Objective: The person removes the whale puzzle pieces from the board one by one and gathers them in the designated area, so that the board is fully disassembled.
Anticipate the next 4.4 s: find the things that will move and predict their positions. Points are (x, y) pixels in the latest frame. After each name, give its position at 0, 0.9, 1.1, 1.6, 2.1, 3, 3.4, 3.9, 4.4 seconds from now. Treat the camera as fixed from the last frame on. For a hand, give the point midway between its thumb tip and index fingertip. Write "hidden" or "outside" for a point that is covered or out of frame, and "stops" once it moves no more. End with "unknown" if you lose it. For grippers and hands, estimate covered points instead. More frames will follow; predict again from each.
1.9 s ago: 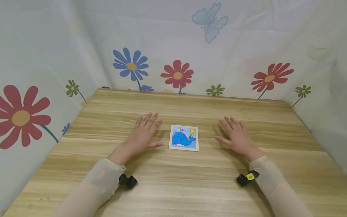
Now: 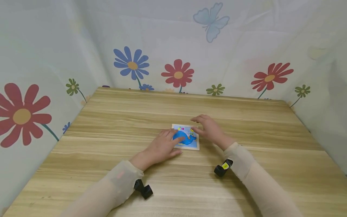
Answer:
right hand: (187, 124) (177, 128) (176, 128) (176, 128) (176, 129) (176, 129) (176, 127) (176, 125) (179, 121)

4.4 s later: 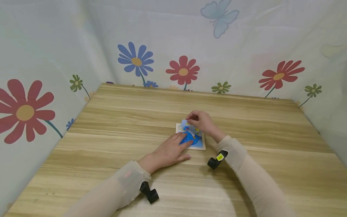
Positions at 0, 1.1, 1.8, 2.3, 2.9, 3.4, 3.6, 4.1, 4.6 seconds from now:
light blue corner puzzle piece: (185, 124) (202, 121) (211, 128) (211, 130) stops
right hand: (183, 120) (201, 117) (210, 123) (208, 126) (207, 126) (207, 124) (205, 122) (201, 118) (193, 122)

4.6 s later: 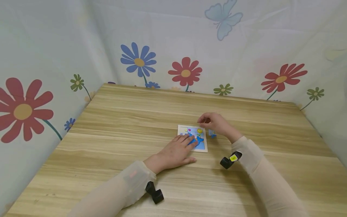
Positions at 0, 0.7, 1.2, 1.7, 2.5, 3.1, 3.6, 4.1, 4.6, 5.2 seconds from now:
puzzle piece with pink spot: (192, 130) (192, 130) (191, 131) (191, 131) (191, 131) (191, 130) (192, 130) (193, 128) (198, 125) (211, 126)
right hand: (195, 124) (186, 128) (184, 129) (185, 130) (185, 129) (186, 128) (187, 127) (188, 124) (193, 120) (204, 119)

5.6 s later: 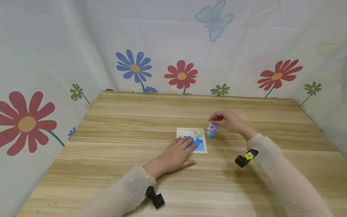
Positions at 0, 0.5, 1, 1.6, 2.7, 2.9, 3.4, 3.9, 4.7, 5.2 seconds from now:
puzzle piece with pink spot: (213, 128) (219, 131) (222, 132) (220, 134) (220, 134) (220, 134) (220, 134) (220, 134) hidden hidden
right hand: (207, 122) (212, 124) (215, 126) (214, 127) (213, 126) (211, 125) (206, 124) (203, 125) (196, 128) (195, 130)

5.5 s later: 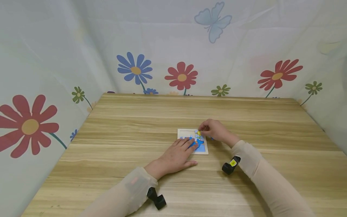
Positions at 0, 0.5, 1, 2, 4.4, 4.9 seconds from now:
puzzle piece with yellow sun: (200, 133) (199, 133) (199, 133) (200, 132) (227, 131) (231, 133)
right hand: (196, 131) (196, 131) (197, 130) (198, 127) (223, 126) (226, 128)

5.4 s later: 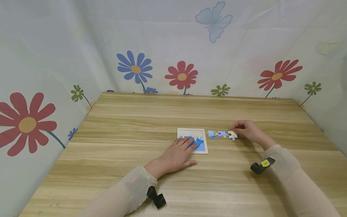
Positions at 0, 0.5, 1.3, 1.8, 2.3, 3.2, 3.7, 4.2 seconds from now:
right hand: (227, 129) (227, 130) (223, 127) (216, 126) (206, 129) (194, 136) stops

